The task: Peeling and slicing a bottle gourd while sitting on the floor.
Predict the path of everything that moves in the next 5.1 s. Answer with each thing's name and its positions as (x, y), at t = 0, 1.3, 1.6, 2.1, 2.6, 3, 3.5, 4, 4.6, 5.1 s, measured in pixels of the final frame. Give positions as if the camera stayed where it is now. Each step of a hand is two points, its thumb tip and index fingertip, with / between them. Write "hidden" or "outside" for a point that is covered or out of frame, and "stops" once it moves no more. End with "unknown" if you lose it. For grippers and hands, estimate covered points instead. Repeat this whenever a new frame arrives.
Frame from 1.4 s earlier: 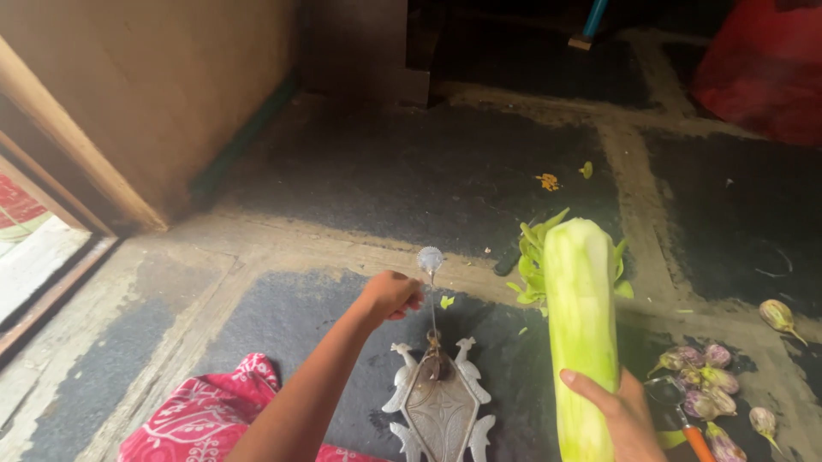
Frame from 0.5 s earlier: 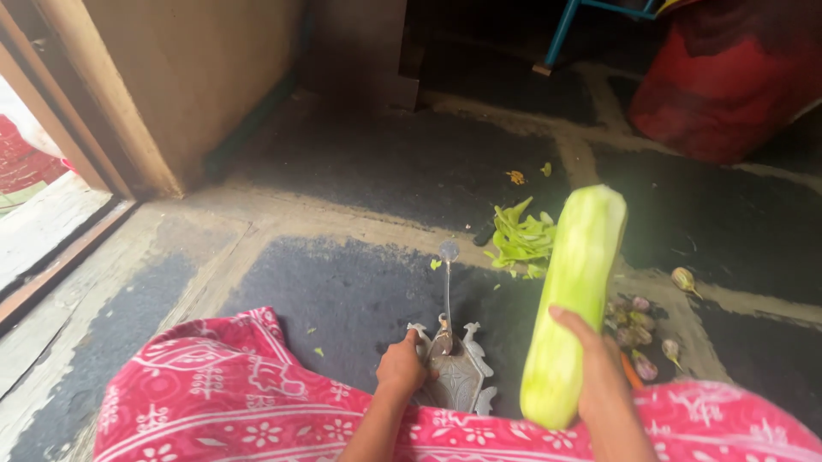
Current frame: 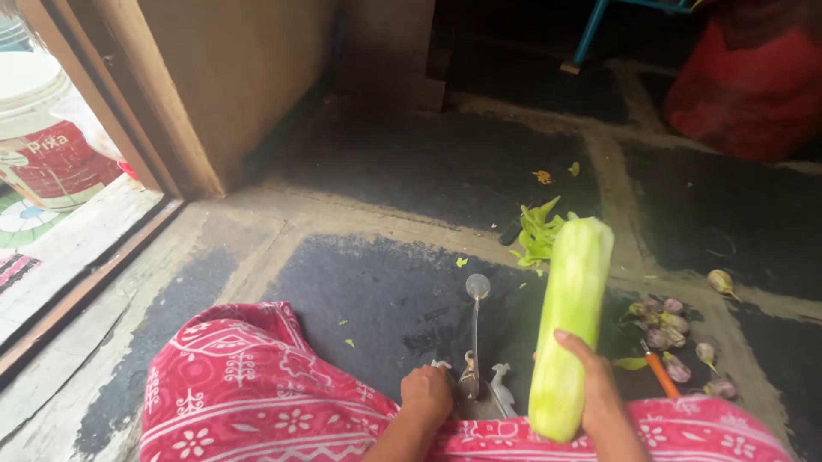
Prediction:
metal floor cutter with upright blade: (473, 366) (483, 288) stops
peeled bottle gourd: (569, 329) (462, 354) (468, 361) (478, 357) (480, 351) (477, 357) (468, 335) (464, 334) (377, 258) (352, 274)
cut bottle gourd piece: hidden hidden hidden hidden hidden hidden hidden hidden (549, 307) (548, 353)
left hand: (441, 379)/(442, 375) (443, 365)/(422, 284) (446, 393)/(439, 341) (448, 397)/(431, 336) (451, 386)/(432, 333) (447, 390)/(433, 343) (444, 367)/(432, 320) (436, 363)/(433, 315) (397, 273)/(359, 254) (367, 263)/(322, 265)
right hand: (562, 334)/(545, 343) (514, 397)/(498, 329) (507, 395)/(513, 341) (535, 397)/(539, 335) (523, 392)/(537, 334) (523, 392)/(535, 339) (515, 365)/(527, 317) (512, 367)/(525, 321) (563, 311)/(549, 319) (580, 347)/(539, 354)

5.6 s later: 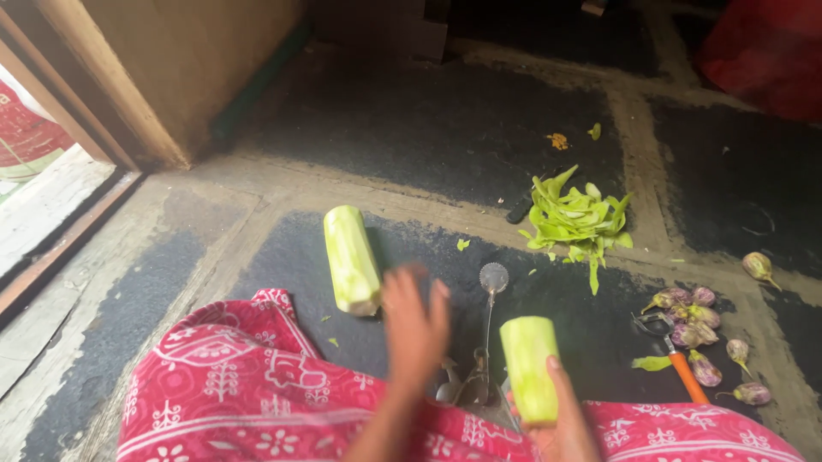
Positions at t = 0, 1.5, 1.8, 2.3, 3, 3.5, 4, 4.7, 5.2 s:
cut bottle gourd piece: (532, 368) (492, 370) (492, 365) (491, 356) (489, 342) (487, 351) (481, 316) (484, 319) (480, 303)
left hand: (436, 277)/(413, 263) (473, 328)/(465, 327) (461, 333)/(461, 314) (452, 320)/(456, 309) (457, 321)/(462, 296) (447, 324)/(466, 310) (435, 279)/(457, 269) (446, 282)/(461, 275) (456, 272)/(458, 261)
right hand: (555, 363)/(526, 362) (514, 354)/(512, 330) (517, 350)/(511, 326) (520, 342)/(511, 318) (525, 325)/(504, 301) (520, 328)/(497, 314) (532, 291)/(497, 277) (506, 297)/(491, 290) (503, 279)/(494, 266)

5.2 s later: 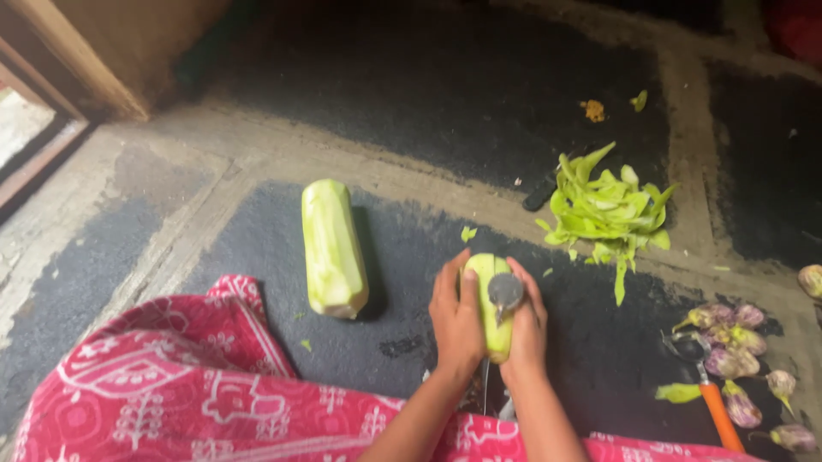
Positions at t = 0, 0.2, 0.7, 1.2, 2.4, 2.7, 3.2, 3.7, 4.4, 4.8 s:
cut bottle gourd piece: (489, 308) (481, 311) (483, 288) (449, 289) (465, 315) (462, 316) (439, 314) (465, 313) stops
bottle gourd slice: hidden hidden hidden (591, 311) (612, 341) stops
left hand: (465, 273)/(467, 258) (481, 287)/(455, 270) (486, 272)/(458, 247) (420, 257)/(454, 251) (450, 293)/(462, 263) (451, 295)/(457, 264) (417, 280)/(444, 263) (447, 286)/(461, 271) (450, 285)/(464, 270) (438, 278)/(472, 252)
right hand: (518, 282)/(508, 264) (510, 309)/(503, 294) (507, 291)/(512, 270) (565, 322)/(607, 301) (457, 355)/(464, 342) (461, 350)/(468, 350) (515, 349)/(497, 346) (463, 351)/(467, 343) (471, 340)/(477, 340) (477, 370)/(481, 350)

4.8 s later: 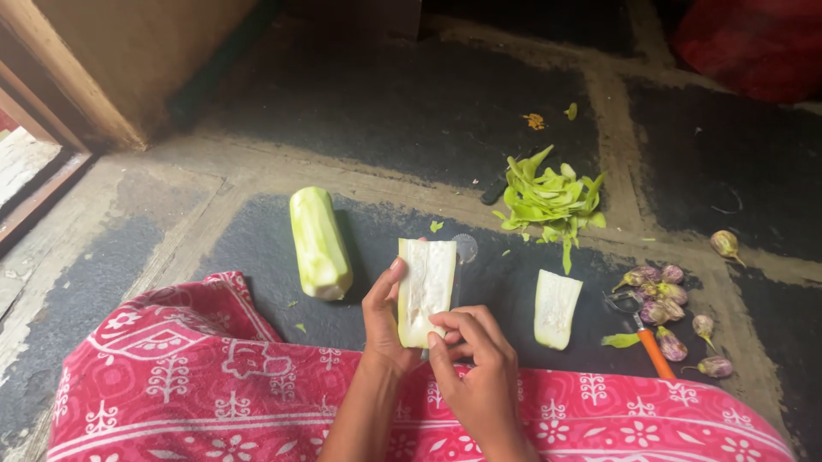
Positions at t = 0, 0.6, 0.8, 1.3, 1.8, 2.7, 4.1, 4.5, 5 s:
left hand: (396, 262)/(425, 241) (406, 265)/(427, 237) (417, 270)/(436, 243) (393, 255)/(422, 236) (391, 254)/(419, 234) (391, 253)/(420, 235) stops
right hand: (433, 335)/(435, 318) (412, 354)/(424, 312) (417, 356)/(429, 318) (468, 336)/(447, 320) (490, 322)/(470, 317) (502, 345)/(479, 346) (467, 336)/(448, 324) (449, 351)/(450, 350) (496, 325)/(505, 328)

